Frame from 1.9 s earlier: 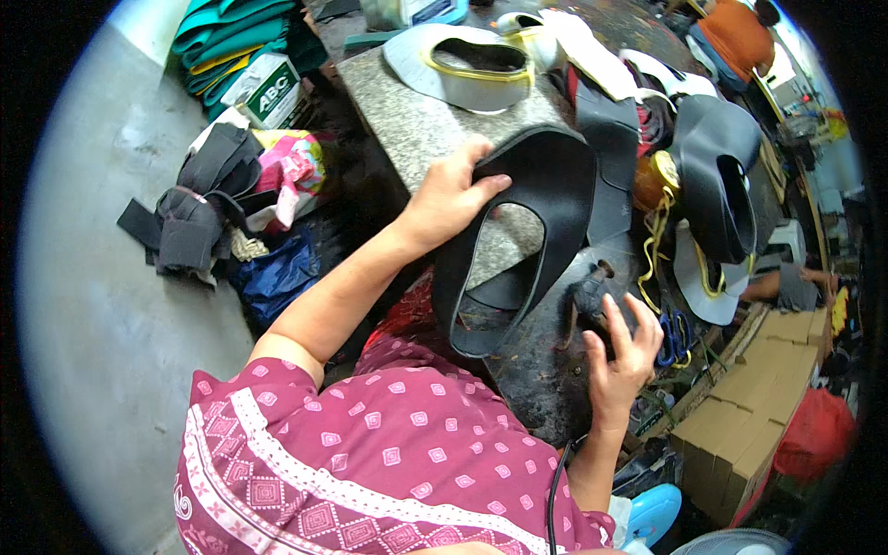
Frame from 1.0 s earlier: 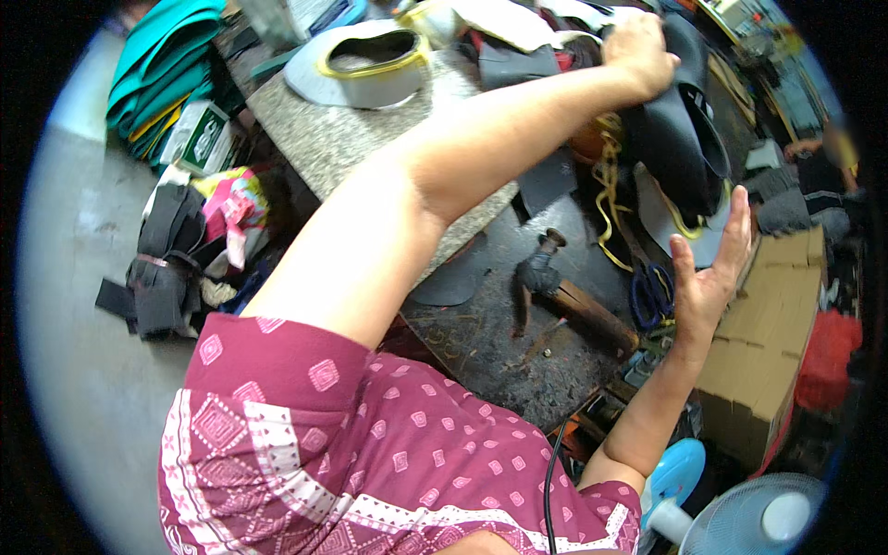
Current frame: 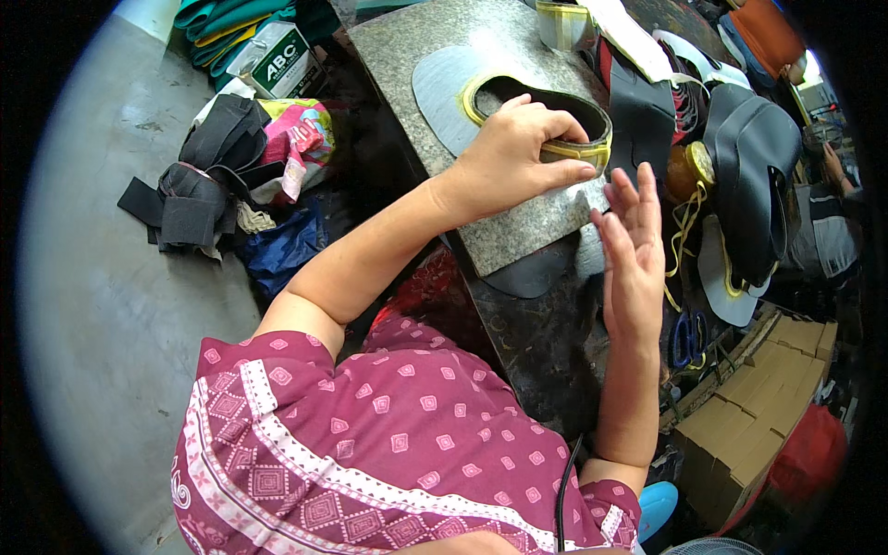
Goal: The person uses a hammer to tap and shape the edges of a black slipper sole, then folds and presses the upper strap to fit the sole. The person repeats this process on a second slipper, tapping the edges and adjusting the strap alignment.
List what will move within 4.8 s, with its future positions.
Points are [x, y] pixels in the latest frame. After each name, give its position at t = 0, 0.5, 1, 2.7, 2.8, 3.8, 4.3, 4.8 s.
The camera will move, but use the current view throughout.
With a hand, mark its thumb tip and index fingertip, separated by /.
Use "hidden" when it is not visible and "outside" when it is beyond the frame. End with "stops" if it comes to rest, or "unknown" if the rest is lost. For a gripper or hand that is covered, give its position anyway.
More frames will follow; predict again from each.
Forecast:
gray-lined shoe upper with yellow glued edge: [499, 104] [548, 150] [558, 159] [532, 188] [530, 188] [560, 246] [542, 245] [543, 246]
cobbler's hammer: [592, 255] [592, 255] [592, 255] [592, 255] [596, 254] [690, 229] [611, 209] [609, 209]
left hand: [584, 176]/[579, 142] [567, 217]/[568, 202] [570, 238]/[558, 210] [479, 135]/[499, 134] [477, 133]/[503, 134] [557, 195]/[556, 150] [540, 177]/[540, 168] [535, 187]/[538, 174]
right hand: [604, 215]/[637, 167] [610, 229]/[581, 196] [583, 246]/[593, 201] [536, 296]/[533, 257] [552, 300]/[550, 265] [682, 283]/[702, 245] [616, 237]/[629, 195] [617, 235]/[627, 196]

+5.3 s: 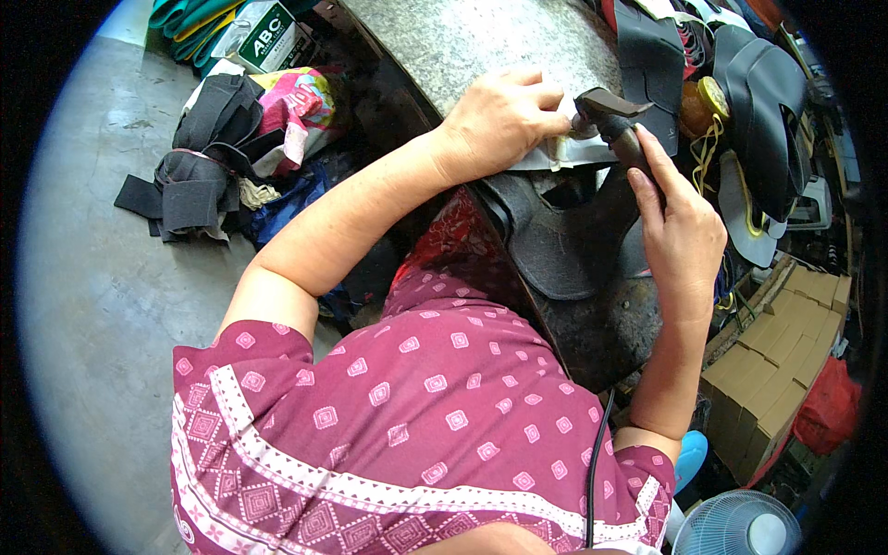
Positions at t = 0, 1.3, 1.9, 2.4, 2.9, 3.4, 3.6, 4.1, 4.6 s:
gray-lined shoe upper with yellow glued edge: [561, 191] [560, 197] [562, 195] [560, 198] [569, 197] [581, 195] [576, 199] stops
cobbler's hammer: [623, 142] [639, 141] [630, 139] [603, 156] [621, 148] [684, 149] [615, 163] [617, 157] [607, 164]
left hand: [544, 134]/[553, 127] [542, 146]/[542, 133] [536, 147]/[529, 134] [530, 129]/[531, 116] [559, 123]/[548, 114] [541, 141]/[541, 135] [546, 140]/[544, 131] [546, 143]/[539, 126] [546, 153]/[541, 143]
right hand: [635, 169]/[642, 127] [632, 186]/[649, 140] [623, 186]/[641, 140] [606, 189]/[622, 142] [636, 187]/[653, 146] [668, 188]/[693, 149] [624, 184]/[641, 137] [620, 192]/[637, 150] [624, 189]/[641, 145]

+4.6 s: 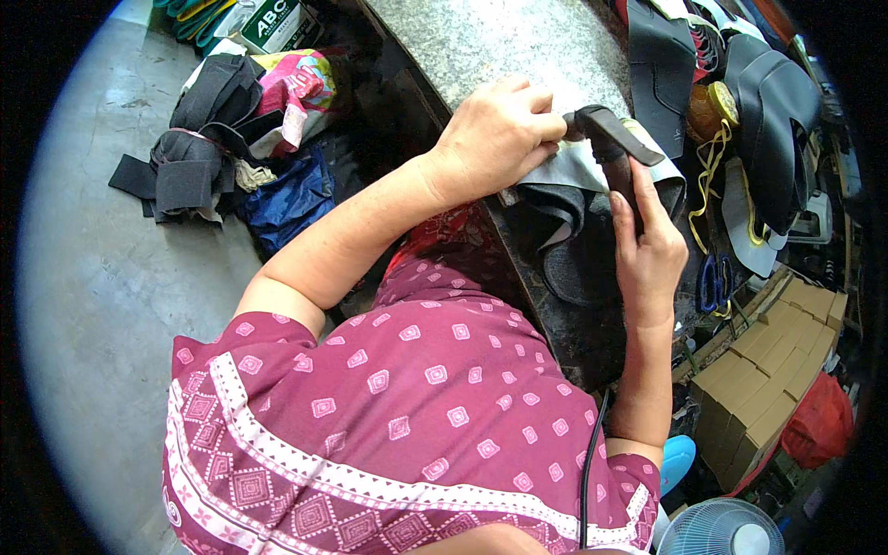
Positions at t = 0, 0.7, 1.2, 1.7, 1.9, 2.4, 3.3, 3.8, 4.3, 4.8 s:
gray-lined shoe upper with yellow glued edge: [576, 201] [620, 202] [568, 343] [584, 265] [562, 168] [547, 181] stops
cobbler's hammer: [613, 161] [757, 189] [721, 226] [711, 151] [700, 96] [637, 168] [639, 155] [634, 151] [621, 150] [621, 149]
left hand: [552, 147]/[547, 136] [594, 135]/[584, 135] [662, 304]/[638, 278] [594, 207]/[579, 193] [572, 116]/[557, 103] [563, 115]/[557, 100] [562, 127]/[563, 124] [552, 128]/[551, 110] [549, 132]/[545, 121] [540, 127]/[538, 106]
right hand: [629, 187]/[648, 145] [727, 225]/[728, 189] [730, 295]/[683, 253] [669, 221]/[691, 172] [681, 135]/[703, 117] [638, 200]/[656, 161] [653, 186]/[659, 150] [646, 186]/[651, 147] [639, 178]/[645, 138] [633, 183]/[640, 142]

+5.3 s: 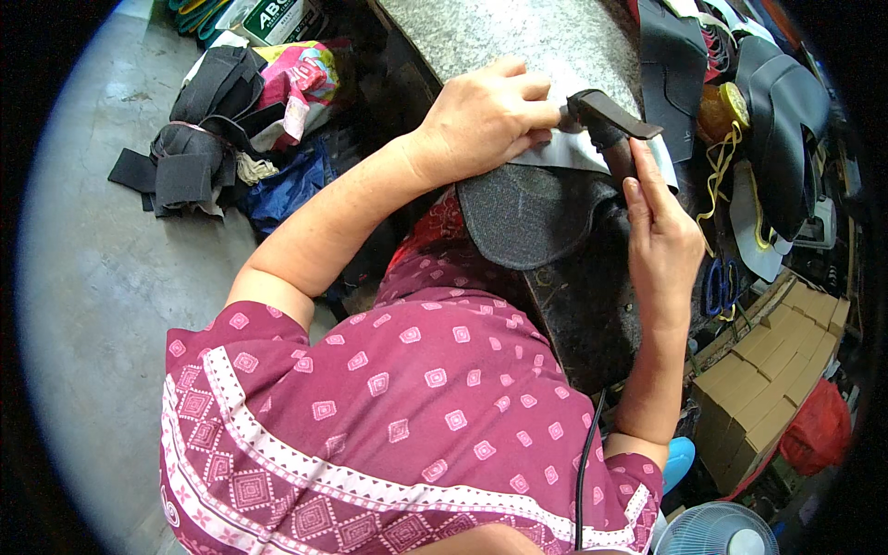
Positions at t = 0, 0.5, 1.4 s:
gray-lined shoe upper with yellow glued edge: [552, 180] [548, 180] [581, 256]
cobbler's hammer: [615, 147] [639, 159] [715, 204]
left hand: [545, 134]/[538, 120] [547, 127]/[561, 94] [562, 185]/[587, 173]
right hand: [635, 175]/[642, 132] [657, 194]/[666, 154] [720, 221]/[721, 193]

